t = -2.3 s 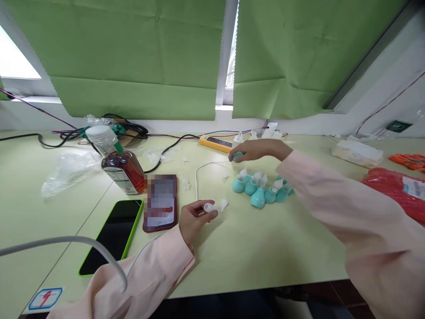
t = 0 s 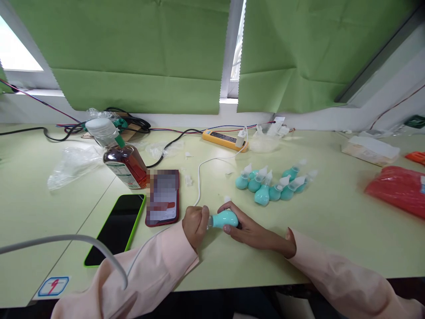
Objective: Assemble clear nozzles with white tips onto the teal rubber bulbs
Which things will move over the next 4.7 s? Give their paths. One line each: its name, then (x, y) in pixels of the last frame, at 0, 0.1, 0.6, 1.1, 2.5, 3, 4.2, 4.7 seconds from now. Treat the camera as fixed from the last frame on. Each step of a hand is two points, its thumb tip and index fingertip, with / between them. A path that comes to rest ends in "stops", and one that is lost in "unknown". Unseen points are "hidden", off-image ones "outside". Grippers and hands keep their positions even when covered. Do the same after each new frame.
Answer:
teal rubber bulb: (226, 219) (227, 216) (200, 214) (210, 217) (211, 223) (212, 225) (266, 168) (268, 167)
clear plastic nozzle: (210, 222) (208, 219) (198, 193) (220, 210) (220, 216) (221, 217) (269, 159) (273, 159)
white nozzle tip: (227, 198) (227, 198) (230, 202) (233, 205) (229, 212) (230, 214) (272, 153) (277, 153)
left hand: (212, 206)/(203, 228) (210, 206)/(210, 223) (201, 200)/(204, 194) (225, 214)/(221, 226) (226, 220)/(225, 223) (226, 225)/(226, 215) (220, 219)/(224, 207) (220, 218)/(224, 207)
right hand: (224, 228)/(220, 219) (227, 217)/(221, 213) (232, 205)/(220, 198) (234, 207)/(230, 199) (230, 217)/(222, 211) (231, 216)/(221, 209) (269, 159)/(274, 158) (272, 157)/(276, 155)

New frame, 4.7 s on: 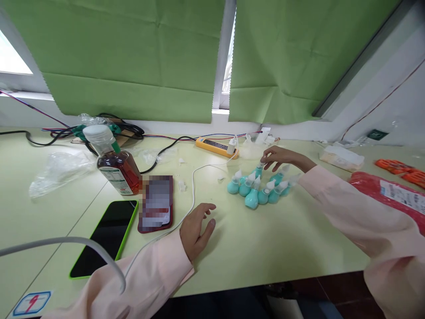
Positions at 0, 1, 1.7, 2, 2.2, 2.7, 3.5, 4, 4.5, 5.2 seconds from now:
teal rubber bulb: (257, 173) hidden hidden (248, 167) stops
teal rubber bulb: hidden hidden (244, 167) (244, 157) (247, 158) (224, 213) (229, 212) stops
white nozzle tip: (221, 179) (221, 179) (220, 192) (220, 197) (220, 199) (207, 203) (214, 196) stops
left hand: (213, 221)/(217, 210) (213, 222)/(218, 215) (222, 184)/(227, 180) (219, 189)/(222, 180) (219, 203)/(222, 196) (208, 205)/(214, 200) (185, 183)/(193, 178) (207, 180)/(209, 174) (186, 179)/(187, 177) (190, 186)/(193, 183)
right hand: (260, 163)/(264, 162) (243, 179)/(247, 180) (242, 175)/(240, 172) (245, 159)/(239, 154) (253, 162)/(247, 151) (226, 220)/(220, 204) (228, 217)/(226, 202) (228, 217)/(225, 206) stops

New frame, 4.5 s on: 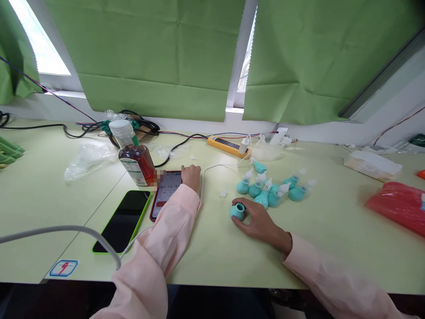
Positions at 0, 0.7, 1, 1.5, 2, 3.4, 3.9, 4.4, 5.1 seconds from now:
teal rubber bulb: (238, 212) (238, 212) (239, 213) (242, 209) (242, 207) (239, 201) stops
small translucent valve piece: hidden hidden hidden hidden (210, 185) (217, 202) (219, 199) (226, 199) (221, 200)
left hand: (196, 176)/(197, 174) (200, 182)/(203, 179) (194, 183)/(194, 176) (188, 184)/(194, 181) (207, 183)/(209, 187) (222, 195)/(220, 194) (223, 201)/(219, 196) (225, 201)/(224, 195) (221, 199)/(219, 195)
right hand: (236, 217)/(232, 205) (236, 218)/(233, 205) (236, 217)/(233, 206) (238, 211)/(238, 200) (238, 211)/(240, 198) outside/(195, 308) unknown

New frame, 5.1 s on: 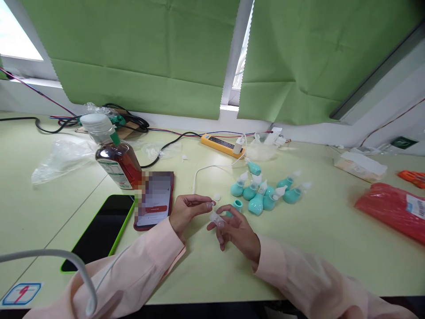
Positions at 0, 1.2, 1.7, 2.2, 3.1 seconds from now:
small translucent valve piece: (214, 206) (220, 216) (219, 215) (218, 218) (219, 222)
clear plastic nozzle: (217, 220) (223, 223) (223, 221) (222, 224) (223, 227)
left hand: (214, 205)/(212, 200) (219, 219)/(225, 218) (217, 214)/(223, 215) (219, 218)/(226, 217) (217, 224)/(226, 221)
right hand: (218, 223)/(217, 214) (217, 229)/(213, 220) (219, 226)/(217, 213) (218, 229)/(215, 216) (218, 231)/(214, 226)

